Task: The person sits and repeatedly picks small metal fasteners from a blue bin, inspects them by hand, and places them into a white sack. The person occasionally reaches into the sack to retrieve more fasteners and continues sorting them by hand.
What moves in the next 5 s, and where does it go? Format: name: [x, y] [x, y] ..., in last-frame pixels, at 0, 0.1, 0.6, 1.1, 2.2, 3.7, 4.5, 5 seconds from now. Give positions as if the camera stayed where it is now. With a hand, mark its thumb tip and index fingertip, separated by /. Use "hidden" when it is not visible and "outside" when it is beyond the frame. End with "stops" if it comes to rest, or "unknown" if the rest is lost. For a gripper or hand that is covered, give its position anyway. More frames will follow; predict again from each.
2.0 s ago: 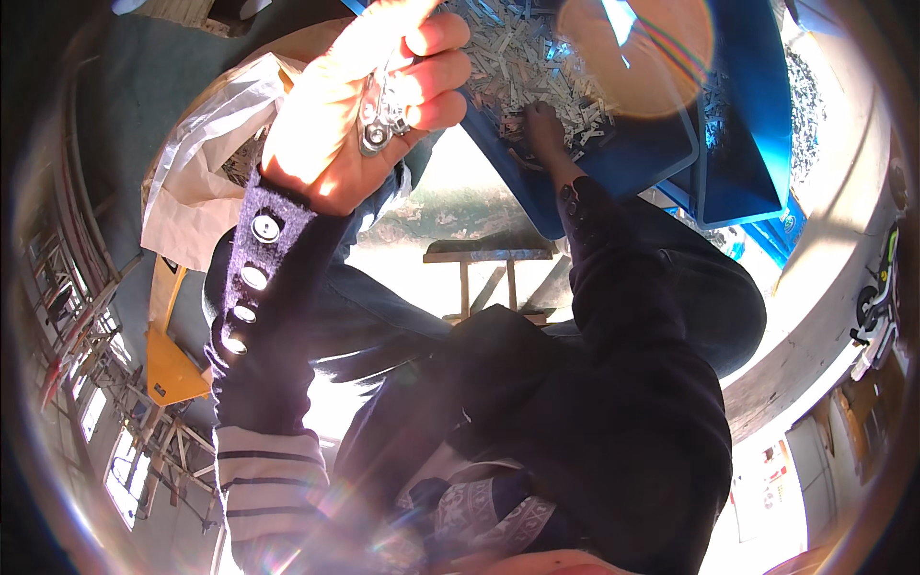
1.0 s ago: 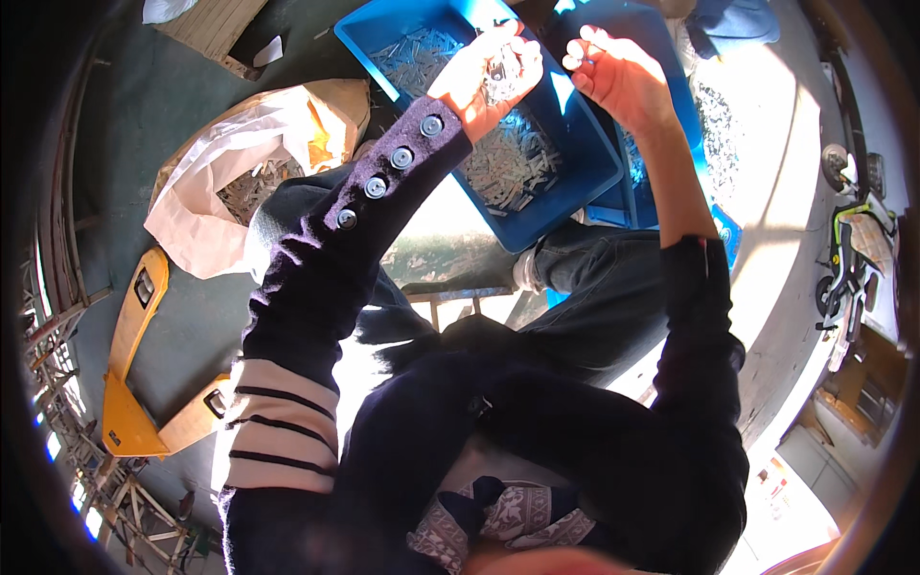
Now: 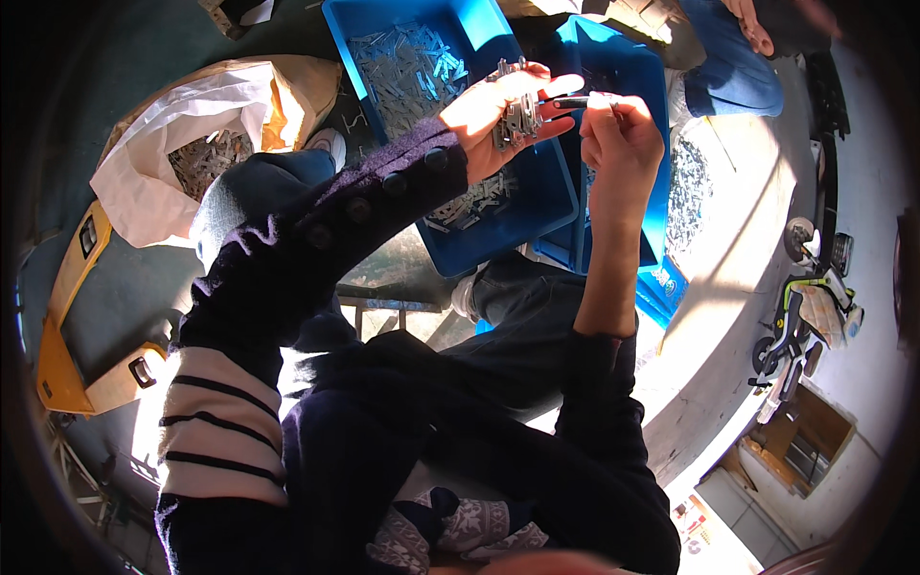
bunch of flat metal strips: [515, 112] [511, 112] [507, 103] [488, 100] [503, 121] [500, 117] [506, 138] [500, 134]
flat metal strip: [571, 102] [591, 111] [592, 160] [577, 163] [578, 98] [563, 100] hidden hidden
left hand: [534, 77]/[539, 78] [533, 72]/[538, 76] [493, 41]/[545, 69] [478, 42]/[523, 64] [511, 77]/[530, 80] [513, 77]/[531, 79] [515, 87]/[556, 111] [516, 90]/[544, 101]
right hand: [595, 103]/[593, 107] [623, 106]/[613, 114] [614, 129]/[609, 144] [595, 128]/[593, 139] [578, 114]/[574, 111] [588, 113]/[590, 112] [535, 124]/[546, 126] [585, 118]/[582, 121]

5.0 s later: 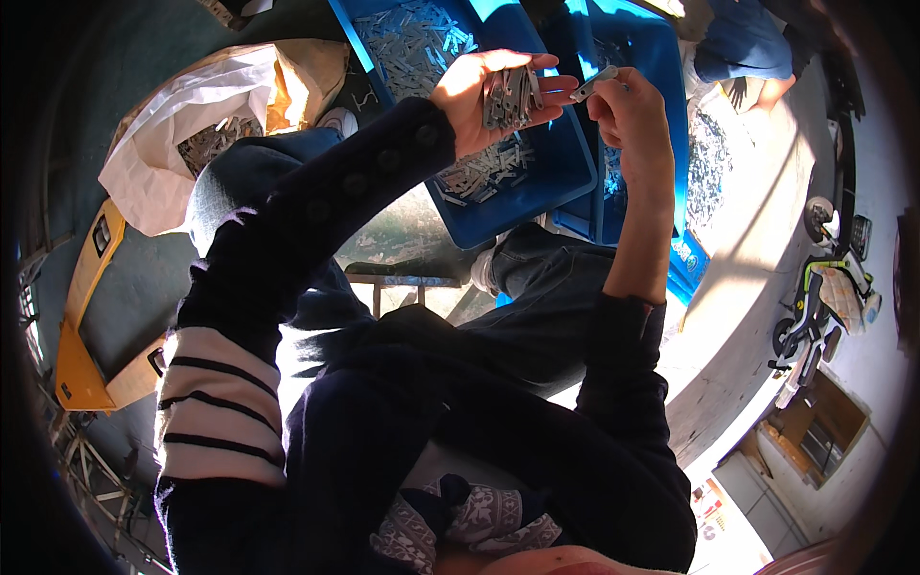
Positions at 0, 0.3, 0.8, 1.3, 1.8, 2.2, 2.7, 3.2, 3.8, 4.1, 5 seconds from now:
bunch of flat metal strips: [510, 98] [503, 84] [509, 87] [512, 87] [513, 88] [515, 106] [521, 115] [516, 95] [508, 81] [507, 81] [511, 125]
left hand: [523, 53]/[554, 64] [517, 41]/[543, 49] [503, 37]/[542, 52] [490, 33]/[554, 51] [496, 31]/[557, 45] [503, 45]/[555, 75] [514, 61]/[567, 82] [499, 36]/[556, 47] [490, 28]/[535, 37] [490, 28]/[530, 35] [549, 81]/[567, 106]
right hand: [597, 79]/[594, 83] [598, 99]/[595, 120] [545, 78]/[550, 80] [598, 80]/[581, 67] [649, 69]/[639, 58] [532, 75]/[540, 77] [597, 72]/[577, 70] [574, 90]/[568, 102] [545, 107]/[553, 96] [531, 125]/[553, 122] [581, 89]/[575, 84]

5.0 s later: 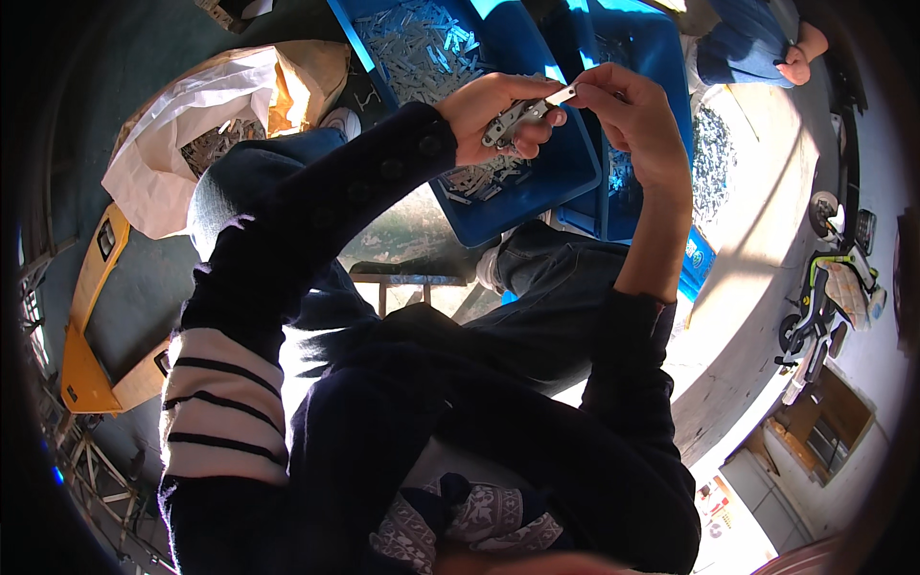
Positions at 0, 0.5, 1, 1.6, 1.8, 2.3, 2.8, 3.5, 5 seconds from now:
bunch of flat metal strips: [513, 122] [508, 89] [498, 79] [517, 96] [518, 101] [514, 102] [505, 87] stops
flat metal strip: [561, 96] [594, 121] hidden hidden hidden hidden hidden hidden hidden
flat metal strip: hidden hidden hidden hidden hidden [550, 94] [572, 102] hidden hidden
left hand: [551, 78]/[569, 103] [503, 42]/[545, 56] [477, 34]/[526, 37] [511, 49]/[558, 60] [515, 55]/[557, 72] [525, 58]/[552, 69] [518, 46]/[538, 47] [530, 69]/[549, 59] [525, 58]/[550, 57]
right hand: [583, 85]/[577, 80] [614, 97]/[611, 100] [504, 98]/[522, 108] [611, 71]/[602, 55] [554, 92]/[547, 74] [565, 98]/[557, 87] [589, 96]/[595, 99] [540, 88]/[544, 90] [557, 77]/[569, 81]

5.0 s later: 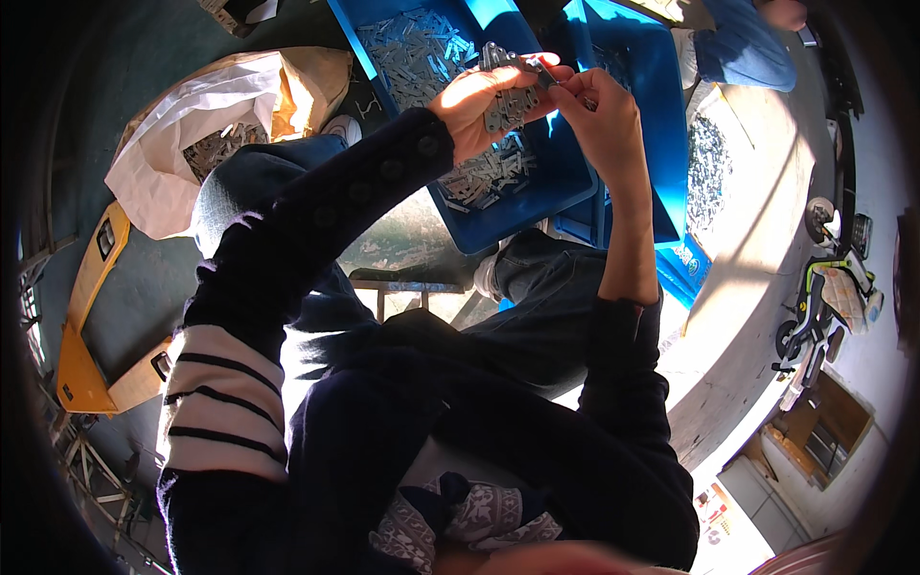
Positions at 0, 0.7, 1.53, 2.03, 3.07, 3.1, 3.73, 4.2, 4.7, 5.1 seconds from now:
bunch of flat metal strips: [509, 98] [513, 98] [501, 96] [505, 99] [509, 120] [508, 120] [512, 115] [503, 129] [493, 100] [493, 94]
left hand: [524, 69]/[549, 67] [535, 83]/[550, 80] [522, 76]/[533, 79] [506, 52]/[538, 65] [525, 81]/[556, 93] [525, 81]/[554, 93] [536, 84]/[557, 89] [545, 105]/[555, 124] [534, 74]/[543, 102] [529, 70]/[544, 79]
right hand: [555, 87]/[566, 90] [680, 87]/[680, 102] [544, 99]/[548, 105] [536, 90]/[538, 97] [536, 107]/[533, 102] [534, 107]/[532, 101] [616, 75]/[602, 79] [592, 82]/[571, 77] [577, 101]/[579, 103] [576, 104]/[581, 112]

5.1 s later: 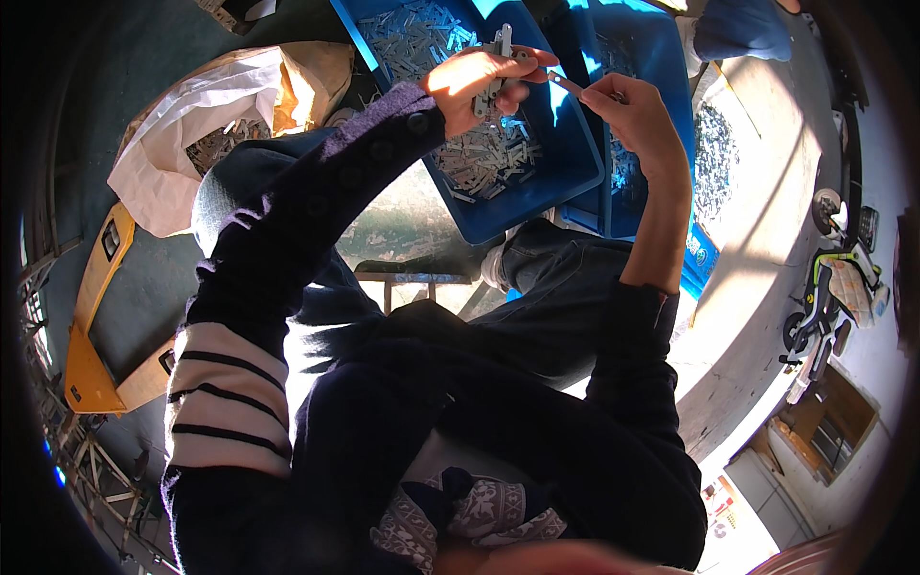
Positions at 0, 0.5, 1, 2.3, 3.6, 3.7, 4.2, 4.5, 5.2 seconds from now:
bunch of flat metal strips: [496, 83] [511, 94] [516, 108] [515, 118] [512, 97] [514, 99] [511, 110] [509, 100] [504, 84]
flat metal strip: [568, 85] [633, 94] hidden hidden hidden hidden hidden hidden hidden
flat metal strip: hidden hidden hidden [553, 89] [673, 62] hidden hidden hidden hidden
left hand: [531, 58]/[547, 67] [515, 38]/[560, 82] [535, 66]/[568, 101] [542, 72]/[572, 101] [525, 44]/[564, 77] [525, 44]/[563, 79] [524, 60]/[548, 85] [521, 53]/[553, 71] [511, 45]/[534, 45]
right hand: [580, 92]/[585, 100] [657, 92]/[657, 102] [623, 78]/[619, 75] [584, 75]/[577, 79] [668, 73]/[657, 72] [630, 74]/[621, 67] [536, 109]/[543, 103] [555, 101]/[567, 104] [526, 89]/[527, 95]

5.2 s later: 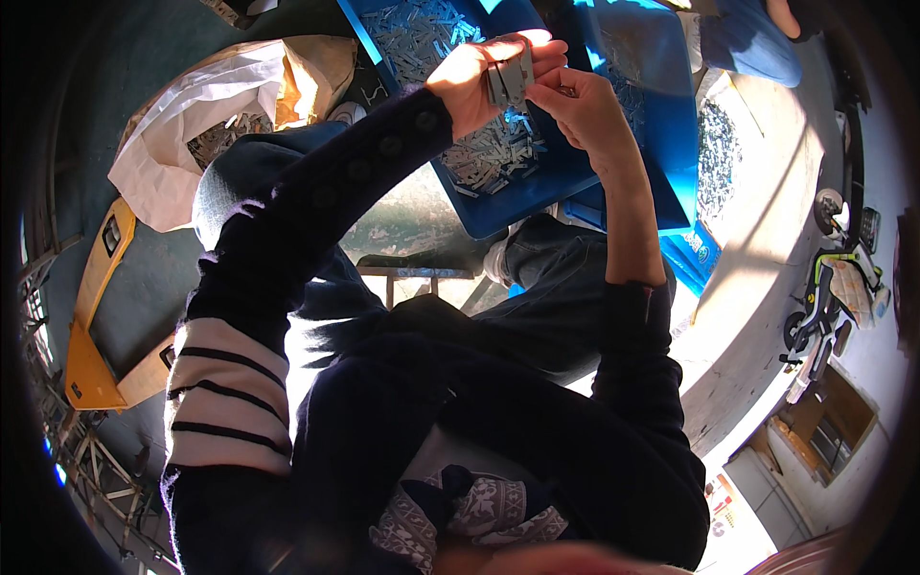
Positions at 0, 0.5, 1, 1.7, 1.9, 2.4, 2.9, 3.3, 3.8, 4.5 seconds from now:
bunch of flat metal strips: [510, 78] [518, 84] [507, 68] [458, 71] [470, 80] [512, 142] [548, 276] [560, 324] [529, 288] [535, 304]
left hand: [517, 39]/[540, 39] [524, 39]/[566, 54] [518, 31]/[539, 29] [451, 17]/[501, 45] [491, 54]/[515, 57] [552, 129]/[560, 136] [581, 232]/[605, 257] [592, 286]/[629, 295] [552, 248]/[586, 241] [545, 249]/[598, 245]
right hand: [533, 83]/[533, 89] [647, 53]/[636, 72] [596, 62]/[586, 67] [480, 140]/[487, 143] [491, 118]/[485, 126] [565, 111]/[555, 112] [634, 327]/[633, 324] [676, 347]/[675, 331] [574, 275]/[565, 276] [599, 336]/[598, 322]

